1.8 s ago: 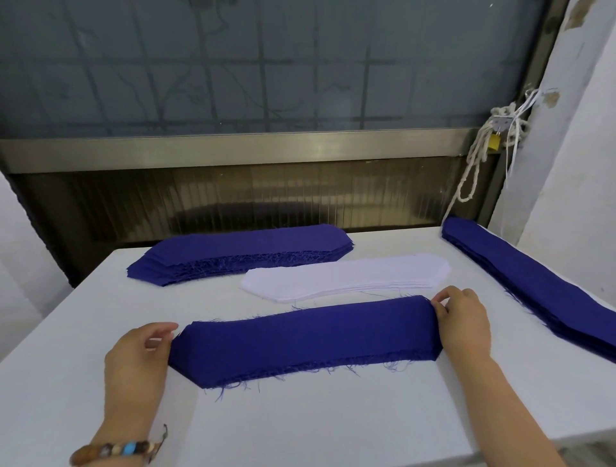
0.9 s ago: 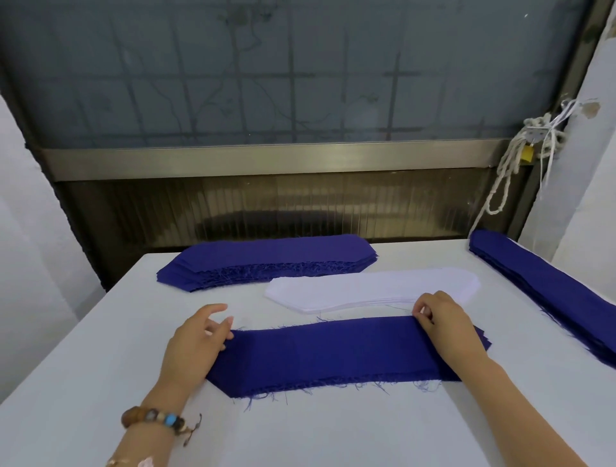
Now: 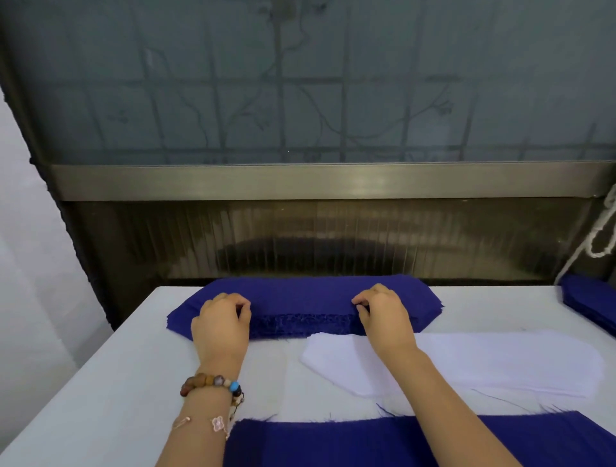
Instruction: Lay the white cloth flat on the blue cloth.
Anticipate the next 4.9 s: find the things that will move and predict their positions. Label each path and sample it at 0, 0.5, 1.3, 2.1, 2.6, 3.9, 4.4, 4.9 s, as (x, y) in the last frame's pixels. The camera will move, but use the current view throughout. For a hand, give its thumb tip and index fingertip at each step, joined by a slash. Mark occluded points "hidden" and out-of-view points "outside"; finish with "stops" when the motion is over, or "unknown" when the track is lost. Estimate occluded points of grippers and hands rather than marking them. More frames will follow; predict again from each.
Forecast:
left hand: (243, 301)/(246, 301) (236, 302)/(238, 295) (228, 302)/(207, 287) (221, 298)/(203, 292) (214, 301)/(214, 291) (220, 299)/(219, 293) (217, 288)/(211, 281) (208, 282)/(203, 276)

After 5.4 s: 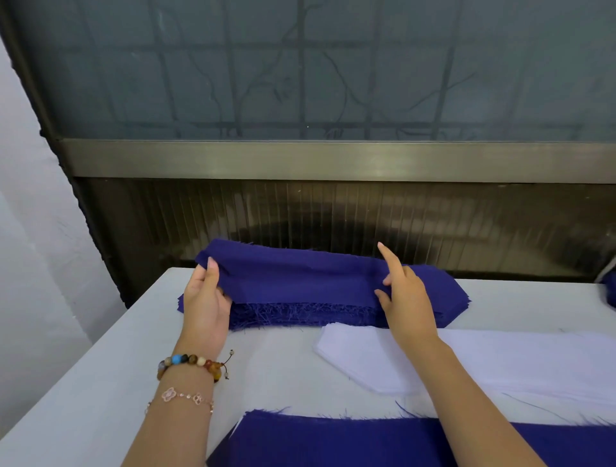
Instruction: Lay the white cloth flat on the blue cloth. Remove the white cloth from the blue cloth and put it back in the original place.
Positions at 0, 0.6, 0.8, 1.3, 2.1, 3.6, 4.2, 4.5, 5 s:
blue cloth strip with pointed ends: (325, 278) (323, 283) (326, 278) (337, 282) (400, 340) outside outside outside outside
left hand: (213, 263)/(218, 250) (211, 265)/(217, 255) (212, 268)/(216, 261) (232, 275)/(230, 260) (261, 326)/(253, 294) (244, 450)/(257, 417) (223, 462)/(235, 423) outside/(244, 430) (229, 455)/(243, 433)
right hand: (380, 289)/(386, 243) (422, 283)/(423, 282) (445, 284)/(456, 279) (453, 275)/(455, 283) (561, 338)/(578, 368) outside outside outside outside

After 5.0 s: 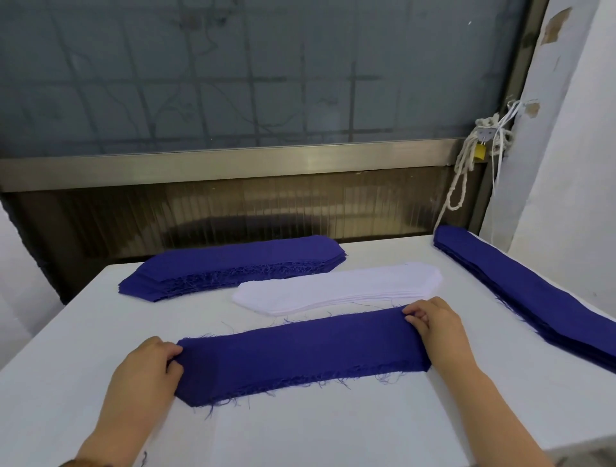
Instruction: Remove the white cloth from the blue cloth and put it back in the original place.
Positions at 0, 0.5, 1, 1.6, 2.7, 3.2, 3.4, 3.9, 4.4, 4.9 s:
white cloth strip with pointed ends: (339, 286) (339, 286) (339, 286) (336, 285) (338, 284) (338, 284) (338, 285) (335, 284) (310, 273) (302, 323)
left hand: (166, 365)/(176, 354) (238, 285)/(244, 277) (256, 287)/(260, 282) (249, 280)/(245, 279) (244, 281)/(253, 277) (245, 285)/(249, 280) (245, 284)/(244, 272) (249, 287)/(251, 278) (201, 267)/(200, 252) (166, 328)/(168, 313)
right hand: (414, 316)/(406, 316) (385, 284)/(381, 284) (356, 280)/(354, 280) (356, 278)/(351, 268) (381, 274)/(391, 268) (421, 269)/(438, 267) (428, 269)/(437, 272) (430, 259)/(434, 262) (420, 251)/(423, 256) (427, 293)/(429, 302)

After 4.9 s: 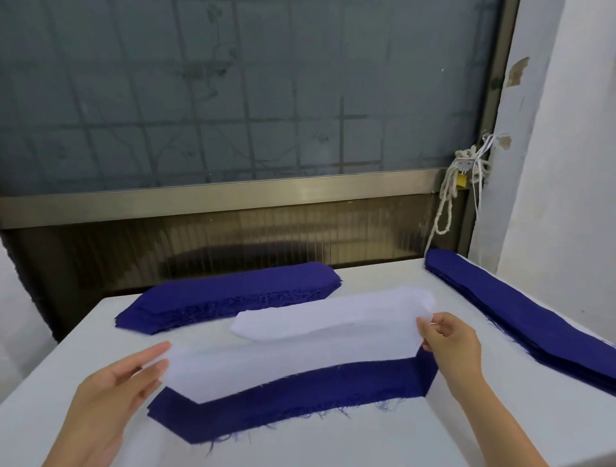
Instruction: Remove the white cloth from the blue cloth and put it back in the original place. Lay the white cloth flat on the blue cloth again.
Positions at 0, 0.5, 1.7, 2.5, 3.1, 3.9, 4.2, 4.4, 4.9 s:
white cloth strip with pointed ends: (300, 352) (298, 376) (302, 375) stops
left hand: (166, 362)/(168, 347) (181, 402)/(184, 383) (161, 403)/(175, 380) (195, 360)/(211, 360) (272, 315)/(276, 311) (264, 314)/(251, 305) (265, 315)/(254, 310) (267, 316)/(260, 315) (257, 310)/(255, 305)
right hand: (421, 317)/(423, 327) (421, 351)/(425, 359) (424, 342)/(425, 348) (418, 338)/(403, 342) (354, 301)/(346, 303) (336, 305)/(335, 293) stops

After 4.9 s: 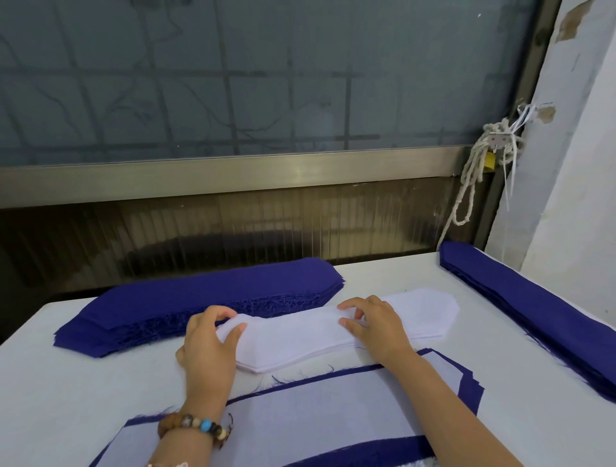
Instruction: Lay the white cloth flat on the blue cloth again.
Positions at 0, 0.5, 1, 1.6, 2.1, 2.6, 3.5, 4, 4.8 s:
white cloth strip with pointed ends: (338, 326) (338, 326) (338, 326) (337, 326) (337, 319) (337, 321) (332, 320) (331, 323) (294, 334)
left hand: (239, 324)/(237, 317) (242, 322)/(239, 327) (245, 312)/(253, 300) (249, 319)/(255, 309) (246, 311)/(259, 314) (241, 320)/(249, 318) (219, 322)/(222, 324) (215, 327)/(219, 319) (131, 340)/(134, 320)
right hand: (340, 314)/(338, 302) (340, 315)/(338, 305) (340, 315)/(339, 300) (341, 314)/(345, 285) (348, 313)/(337, 286) (375, 306)/(385, 296) (430, 295)/(434, 300) (438, 284)/(440, 288) (431, 298)/(430, 310)

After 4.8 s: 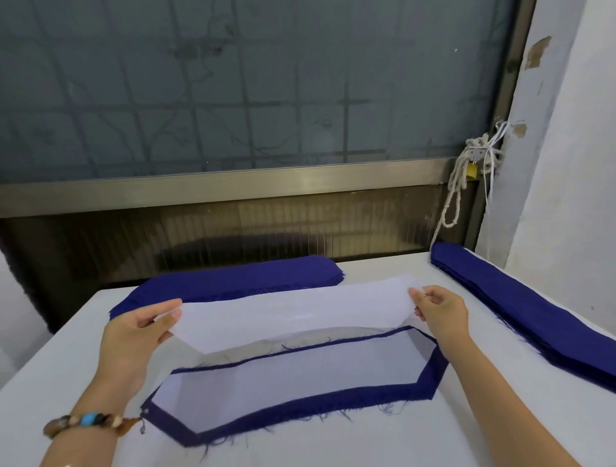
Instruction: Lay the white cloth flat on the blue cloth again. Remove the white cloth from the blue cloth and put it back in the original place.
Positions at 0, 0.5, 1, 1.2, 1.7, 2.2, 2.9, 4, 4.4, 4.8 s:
white cloth strip with pointed ends: (298, 312) (298, 352) (299, 371) (298, 372) (299, 373) (300, 372) (300, 373) (311, 382) stops
left hand: (175, 310)/(176, 297) (171, 365)/(173, 355) (174, 384)/(181, 377) (177, 388)/(182, 375) (166, 398)/(175, 380) (157, 398)/(169, 383) (147, 405)/(165, 385) (177, 319)/(189, 307) (185, 296)/(186, 287) (180, 284)/(181, 284)
right hand: (413, 286)/(412, 296) (424, 319)/(426, 333) (424, 340)/(428, 348) (423, 343)/(426, 349) (422, 344)/(425, 341) (423, 338)/(427, 344) (425, 339)/(417, 335) (340, 304)/(331, 304) (278, 284)/(270, 275) (259, 274)/(258, 274)

